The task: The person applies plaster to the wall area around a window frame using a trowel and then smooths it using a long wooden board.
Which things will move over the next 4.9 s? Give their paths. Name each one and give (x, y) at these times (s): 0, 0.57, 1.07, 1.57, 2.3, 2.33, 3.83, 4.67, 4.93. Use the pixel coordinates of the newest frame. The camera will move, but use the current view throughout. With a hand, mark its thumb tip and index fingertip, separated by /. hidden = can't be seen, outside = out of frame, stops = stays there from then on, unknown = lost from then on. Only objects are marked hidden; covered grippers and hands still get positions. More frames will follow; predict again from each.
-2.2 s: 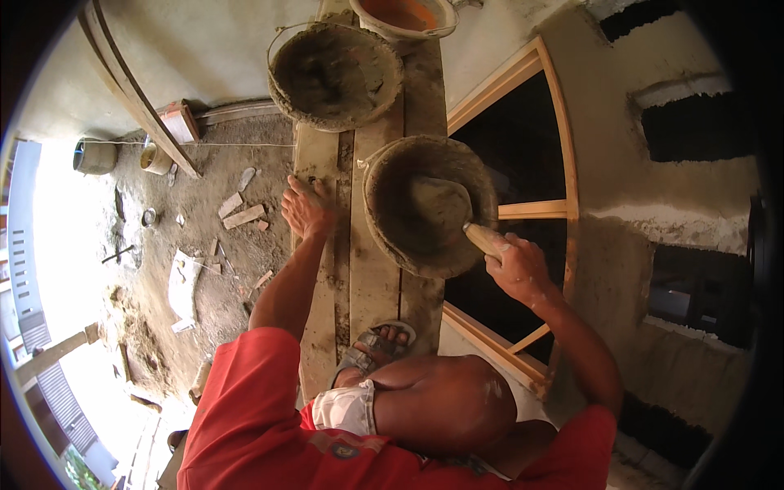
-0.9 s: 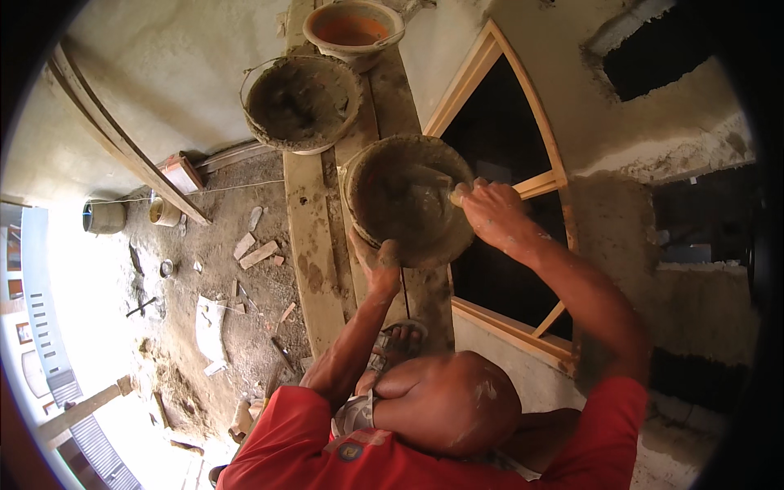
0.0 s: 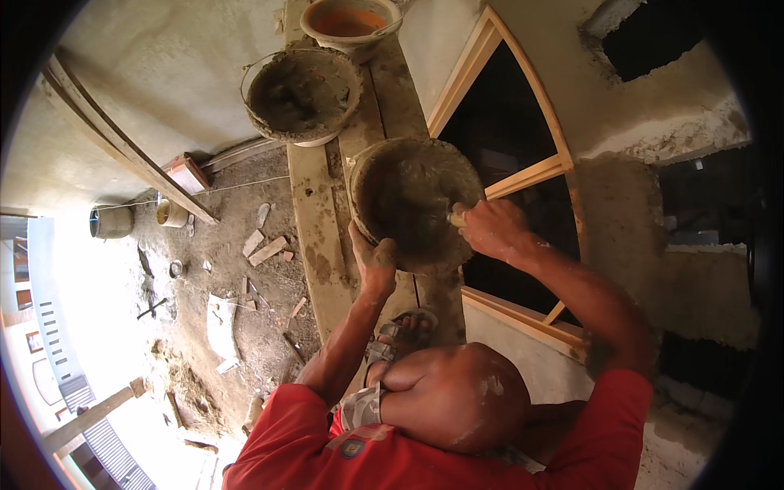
mortar-coated bucket: (416, 205) (417, 203) (417, 202) (423, 196) (416, 194) (416, 194) (417, 196) (333, 174) (240, 119)
trowel with wooden handle: (446, 213) (443, 232) (440, 199) (434, 199) (452, 196) (451, 192) (451, 214) (543, 181) (532, 186)
left hand: (387, 243)/(365, 219) (388, 240)/(370, 214) (384, 237)/(361, 210) (383, 221)/(367, 194) (380, 219)/(372, 198) (380, 217)/(374, 201) (387, 222)/(389, 216) (257, 217)/(279, 216) (179, 167)/(180, 175)
right hand: (469, 232)/(472, 220) (474, 249)/(470, 234) (466, 215)/(465, 203) (458, 210)/(459, 208) (472, 203)/(470, 198) (472, 198)/(471, 195) (476, 234)/(478, 221) (561, 226)/(563, 199) (554, 228)/(554, 205)

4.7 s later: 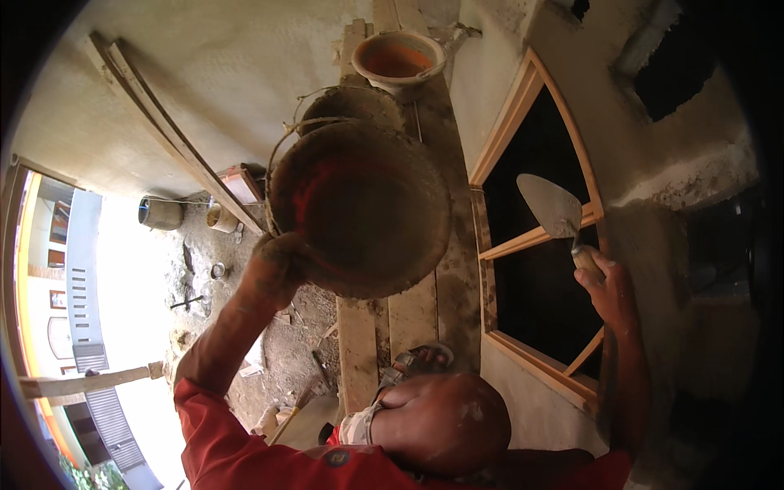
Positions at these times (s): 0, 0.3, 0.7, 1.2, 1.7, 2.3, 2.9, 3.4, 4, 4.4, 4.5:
mortar-coated bucket: (359, 208) (282, 152) (262, 101) (269, 92) (263, 98) (375, 230) (452, 262) stops
trowel with wooden handle: (565, 228) (554, 233) (557, 243) (554, 244) (562, 250) (562, 228) (461, 164) (377, 120) (365, 148) stops
left hand: (292, 237)/(311, 239) (228, 183)/(229, 191) (226, 119)/(227, 112) (235, 107)/(232, 89) (220, 117)/(223, 113) (324, 264)/(333, 264) (416, 287)/(413, 267) (311, 136)/(303, 137) (301, 134)/(300, 140) (308, 126)/(301, 138) (304, 127)/(297, 139)
right hand: (579, 274)/(583, 247) (572, 276)/(576, 253) (569, 281)/(574, 263) (567, 281)/(569, 263) (570, 287)/(573, 271) (576, 271)/(576, 259) (492, 194)/(496, 172) (394, 115)/(401, 112) (374, 147)/(392, 148) (369, 145)/(390, 146) (366, 148)/(384, 147)

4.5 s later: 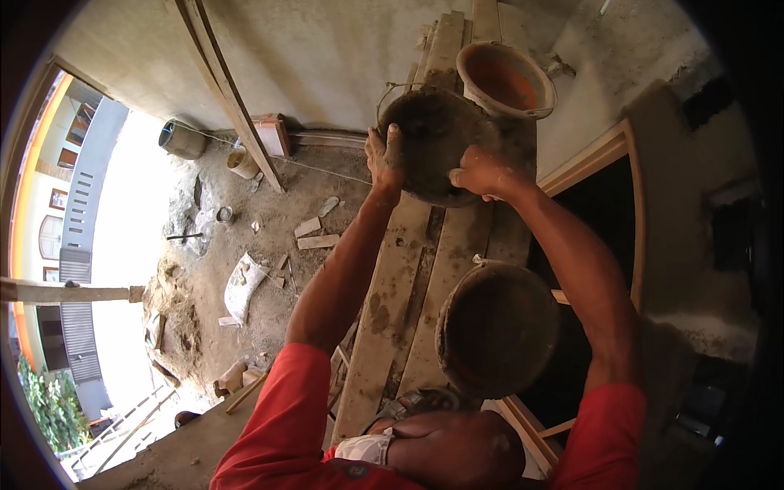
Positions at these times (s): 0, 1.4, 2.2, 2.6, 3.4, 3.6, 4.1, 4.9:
trowel with wooden handle: (452, 175) (458, 175) (476, 165) (544, 309) (526, 334) (525, 336) (506, 355) (506, 353)
left hand: (391, 124)/(371, 128) (382, 124)/(370, 126) (377, 125)/(382, 122) (383, 125)/(389, 116) (460, 341)/(456, 321) (458, 338)/(455, 320) (452, 345)/(458, 331) (456, 360)/(432, 308)
right hand: (457, 178)/(476, 184) (466, 174)/(474, 189) (499, 180)/(494, 182) (580, 332)/(571, 319) (536, 363)/(536, 351) (535, 361)/(537, 352) (512, 383)/(514, 371) (506, 377)/(510, 380)

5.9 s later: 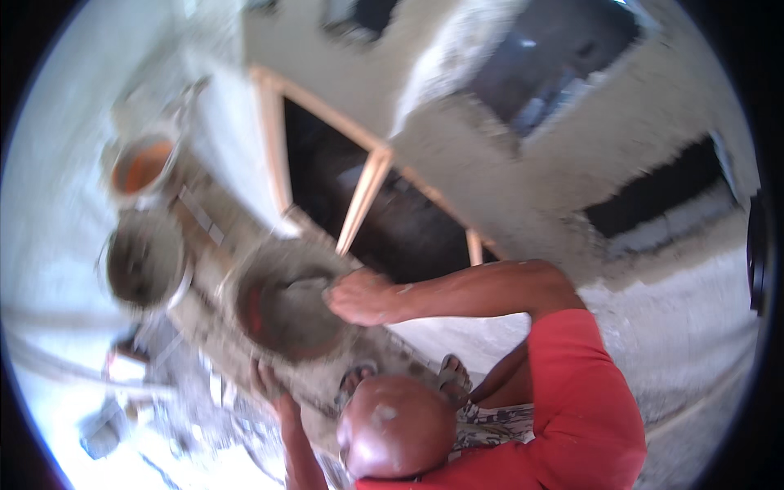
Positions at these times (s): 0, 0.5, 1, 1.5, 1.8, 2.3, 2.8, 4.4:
mortar-coated bucket: (292, 300) (292, 300) (293, 302) (286, 306) (290, 302) (299, 296) (289, 275) (301, 294)
trowel with wooden handle: (321, 288) (305, 277) (318, 301) (309, 319) (312, 271) (318, 271) (310, 292) (306, 311)
left hand: (258, 365)/(251, 357) (260, 360)/(266, 353) (261, 356)/(258, 343) (266, 347)/(250, 333) (264, 343)/(250, 321) (265, 339)/(261, 324) (277, 326)/(270, 313) (275, 336)/(254, 315)
right hand: (345, 305)/(342, 297) (342, 283)/(328, 273) (343, 311)/(345, 306) (348, 320)/(352, 316) (340, 292)/(336, 283) (343, 289)/(343, 282) (337, 299)/(338, 294) (335, 325)/(344, 321)

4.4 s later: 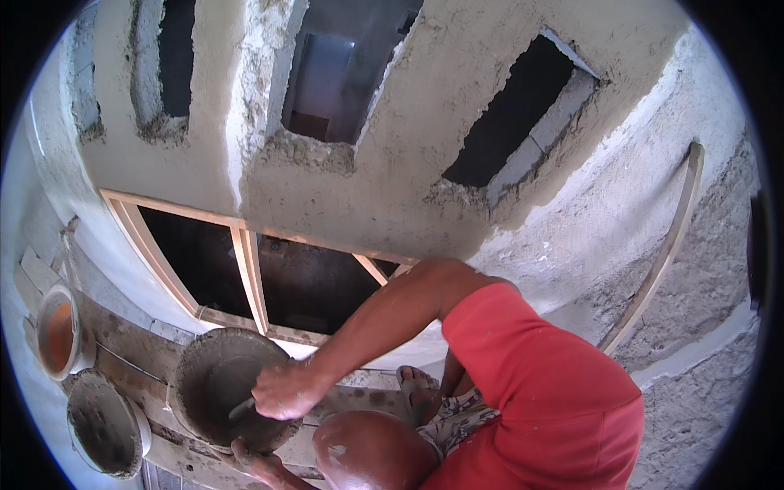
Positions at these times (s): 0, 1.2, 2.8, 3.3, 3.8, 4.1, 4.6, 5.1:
trowel with wooden handle: (246, 405) (249, 399) (234, 358) (268, 392) (252, 370) (258, 378) (258, 394) (273, 398)
left hand: (238, 439)/(214, 430) (237, 436)/(209, 424) (243, 430)/(214, 419) (240, 426)/(207, 411) (242, 423)/(207, 406) (245, 428)/(210, 412) stops
right hand: (277, 404)/(282, 397) (275, 402)/(281, 395) (271, 360)/(262, 354) (297, 386)/(298, 381) (277, 374)/(270, 368) (294, 375)/(282, 368) (293, 390)/(284, 389) (300, 391)/(296, 386)

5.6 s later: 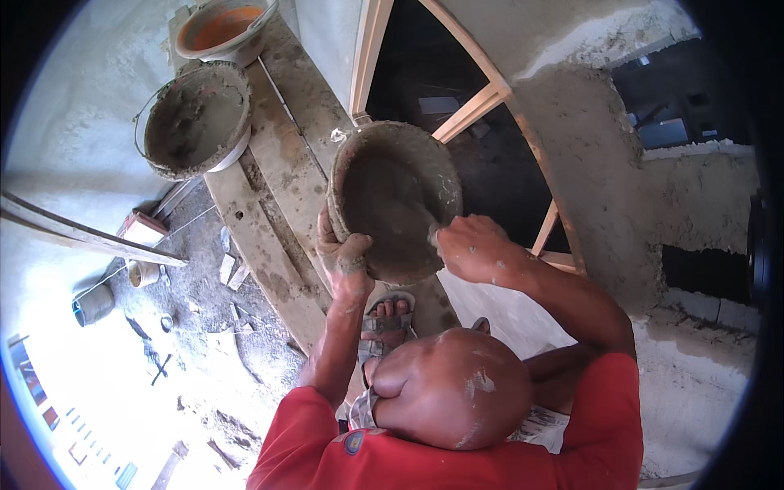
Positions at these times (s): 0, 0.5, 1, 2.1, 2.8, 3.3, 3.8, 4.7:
mortar-coated bucket: (394, 202) (388, 202) (427, 208) (528, 210) (509, 221) (562, 244) (572, 243) (577, 263)
trowel with wooden handle: (429, 228) (418, 186) (506, 198) (543, 242) (729, 262) (572, 257) (558, 274) (701, 302)
left hand: (365, 239)/(345, 194) (357, 238)/(338, 193) (389, 239)/(376, 179) (490, 230)/(491, 157) (471, 237)/(481, 170) (534, 248)/(552, 180) (539, 241)/(556, 177) (552, 258)/(570, 193)
right hand: (447, 249)/(454, 247) (441, 217)/(444, 217) (539, 233)/(535, 209) (566, 283)/(573, 262) (719, 273)/(721, 263) (588, 297)/(585, 281) (574, 315)/(583, 290) (701, 327)/(708, 309)

